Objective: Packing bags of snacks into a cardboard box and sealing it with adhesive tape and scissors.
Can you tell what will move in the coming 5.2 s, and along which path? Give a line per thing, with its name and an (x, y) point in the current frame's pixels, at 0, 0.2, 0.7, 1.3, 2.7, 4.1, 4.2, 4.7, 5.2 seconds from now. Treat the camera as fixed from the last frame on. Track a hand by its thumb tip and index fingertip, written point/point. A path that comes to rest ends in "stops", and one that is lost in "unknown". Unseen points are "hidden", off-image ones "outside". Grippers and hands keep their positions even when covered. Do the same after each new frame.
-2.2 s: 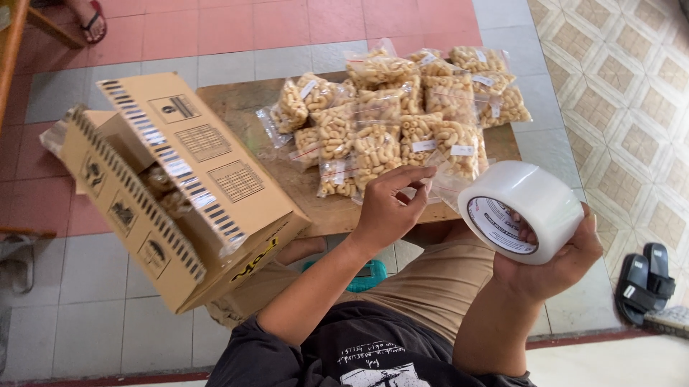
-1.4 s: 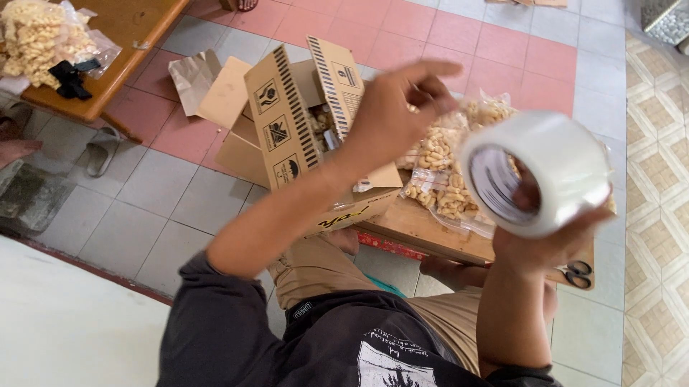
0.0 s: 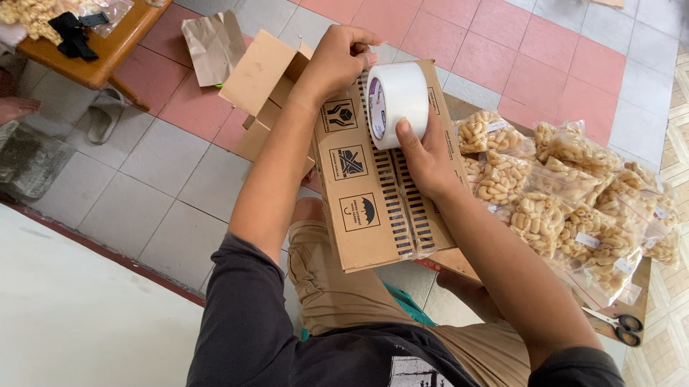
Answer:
roll of clear packing tape: (398, 103) (399, 101) (401, 98) (417, 93) (397, 130) (390, 127) (390, 128) (393, 130) (398, 118)
left hand: (374, 57)/(382, 42) (377, 56)/(381, 57) (385, 47)/(383, 48) (387, 49)/(385, 53) (378, 44)/(379, 45) (380, 59)/(377, 65) (378, 61)/(374, 69) (368, 74)/(369, 77) (384, 38)/(371, 72)
right hand: (400, 123)/(393, 104) (409, 115)/(391, 103) (408, 119)/(394, 122) (420, 105)/(406, 95) (404, 142)/(402, 149) (394, 139)/(395, 130) (394, 140)/(396, 128) (402, 143)/(401, 148) (408, 141)/(405, 145)

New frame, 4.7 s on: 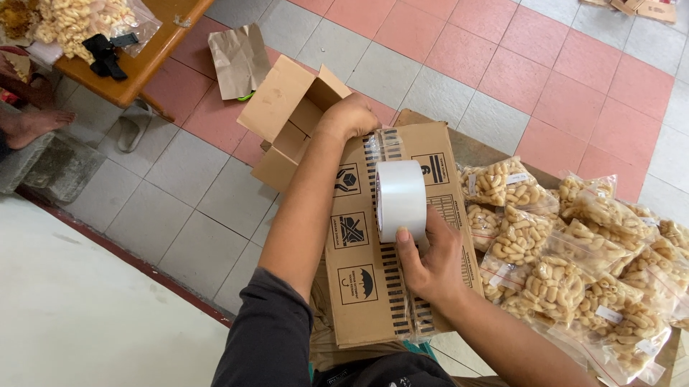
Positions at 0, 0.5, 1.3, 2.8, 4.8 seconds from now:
roll of clear packing tape: (401, 200) (404, 200) (403, 248) (433, 382) (426, 380)
printed cardboard box with striped flap edges: (394, 234) (396, 232) (393, 224) (392, 207) hidden
left hand: (380, 131)/(381, 132) (395, 112)/(382, 139) (384, 125)/(366, 152) (386, 132)/(372, 153) unknown
right hand: (406, 233)/(406, 231) (412, 231)/(411, 226) (406, 266)/(413, 267) outside/(431, 379) outside/(433, 384)

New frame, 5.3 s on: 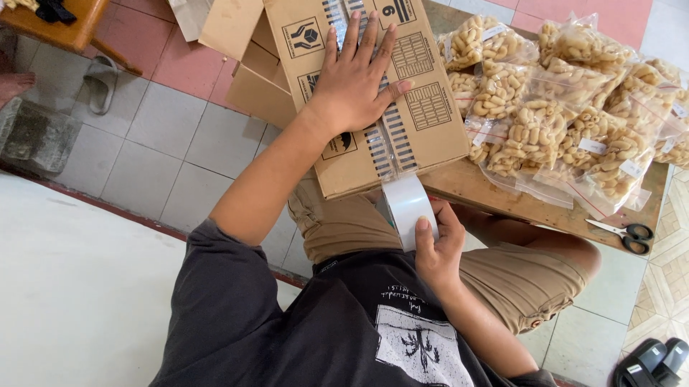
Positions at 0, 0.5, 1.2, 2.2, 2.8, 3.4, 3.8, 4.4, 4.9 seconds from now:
roll of clear packing tape: (409, 211) (403, 211) (397, 200) stops
black-handled scissors: (625, 233) (625, 233) (625, 233) (625, 233) (625, 233) (625, 233) (603, 237) (562, 225) (501, 187)
left hand: (409, 83)/(393, 25) (408, 84)/(398, 29) (399, 149)/(387, 98) (397, 165)/(388, 125) (523, 252)/(534, 232) (623, 258)/(616, 234) (610, 260)/(609, 246) (573, 238)/(576, 210) (505, 204)/(491, 170)
right hand: (423, 220)/(419, 222) (413, 214)/(413, 217) (415, 182)/(427, 156) (409, 159)/(403, 140) (495, 197)/(492, 186) (616, 256)/(644, 231) (604, 255)/(617, 235) (546, 230)/(559, 217) (479, 195)/(492, 177)

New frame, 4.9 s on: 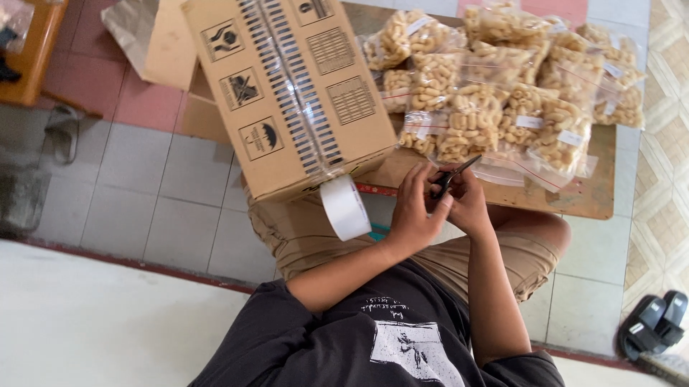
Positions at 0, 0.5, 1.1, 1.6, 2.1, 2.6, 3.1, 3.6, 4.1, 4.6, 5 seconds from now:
roll of clear packing tape: (344, 207) (344, 207) (342, 212) (342, 216) (347, 211) (346, 211) (345, 212) (347, 212) (345, 213) (349, 218) (351, 220)
black-handled scissors: (449, 178) (410, 197) (389, 220) (384, 219) (405, 196) (393, 182) (387, 176) (372, 183) (379, 181) (364, 188) (405, 203)
left hand: (449, 197)/(432, 165) (333, 230)/(319, 231) (330, 206)/(318, 189) (331, 200)/(323, 191) (333, 197)/(330, 197) (332, 199)/(331, 192) (330, 198)/(332, 197) (331, 200)/(333, 198) (330, 200)/(333, 200) (338, 202)/(336, 204) (348, 218)/(349, 218)
right hand: (432, 190)/(442, 169) (388, 213)/(394, 191) (371, 236)/(377, 215) (368, 238)/(372, 219) (413, 217)/(401, 190) (408, 203)/(402, 174) (404, 186)/(394, 171) (392, 194)/(384, 181) (401, 185)/(387, 180) (377, 206)/(372, 186) (422, 212)/(405, 197)

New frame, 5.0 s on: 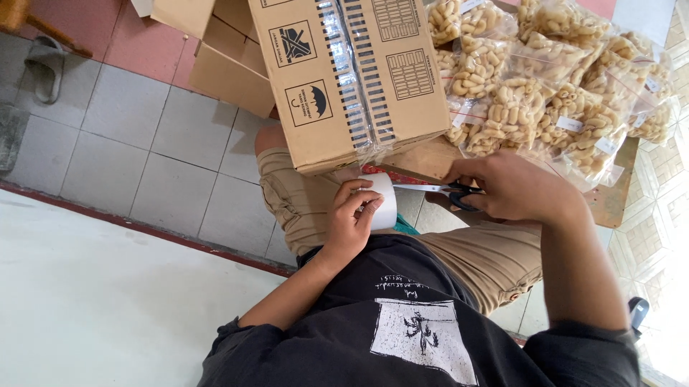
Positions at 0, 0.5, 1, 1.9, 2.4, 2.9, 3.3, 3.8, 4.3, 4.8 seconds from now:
roll of clear packing tape: (376, 201) (450, 208) (521, 213) (448, 212) (442, 212) (441, 212) (441, 210) (443, 208) (473, 200) (535, 218)
black-handled scissors: (445, 190) (578, 209) (600, 194) (589, 200) (589, 200) (589, 200) (589, 200) (589, 200) (589, 200) (602, 199)
left hand: (378, 199)/(380, 198) (455, 207)/(457, 207) (527, 210)/(529, 207) (455, 205)/(456, 204) (450, 205)/(451, 203) (451, 205)/(451, 203) (451, 204)/(452, 201) (451, 199)/(453, 197) (478, 183)/(479, 180) (541, 206)/(542, 201)
right hand: (460, 202)/(443, 184) (563, 223)/(589, 210) (587, 198)/(598, 203) (367, 141)/(339, 113) (357, 161)/(332, 122) (351, 170)/(334, 123) (353, 170)/(335, 122) (360, 177)/(345, 123) (467, 246)/(489, 202) (569, 207)/(596, 196)

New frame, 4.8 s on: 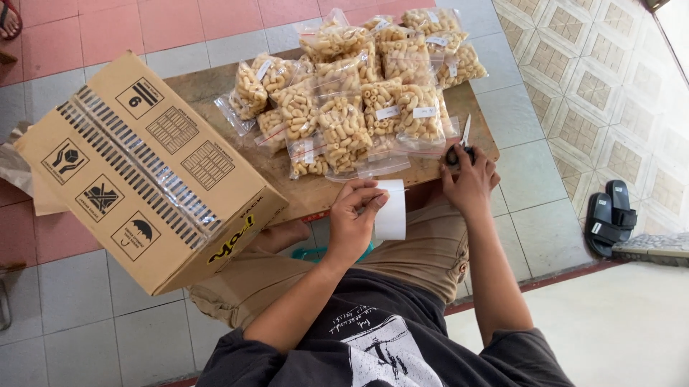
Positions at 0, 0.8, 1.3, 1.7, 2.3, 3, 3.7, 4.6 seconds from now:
roll of clear packing tape: (386, 210) (421, 182) (505, 164) (506, 148) (502, 149) (496, 144) (510, 136) (514, 134)
left hand: (383, 197)/(384, 193) (420, 164)/(417, 158) (509, 128)/(506, 125) (497, 118)/(494, 118) (491, 115)/(486, 118) (473, 112)/(468, 112) (468, 109)/(459, 111) (473, 104)/(470, 111)
right hand: (443, 169)/(457, 148) (418, 219)/(430, 194) (497, 193)/(504, 183) (514, 159)/(513, 152) (512, 143)/(509, 144) (506, 128)/(505, 131) (503, 127)/(513, 132) (502, 142)/(532, 124)

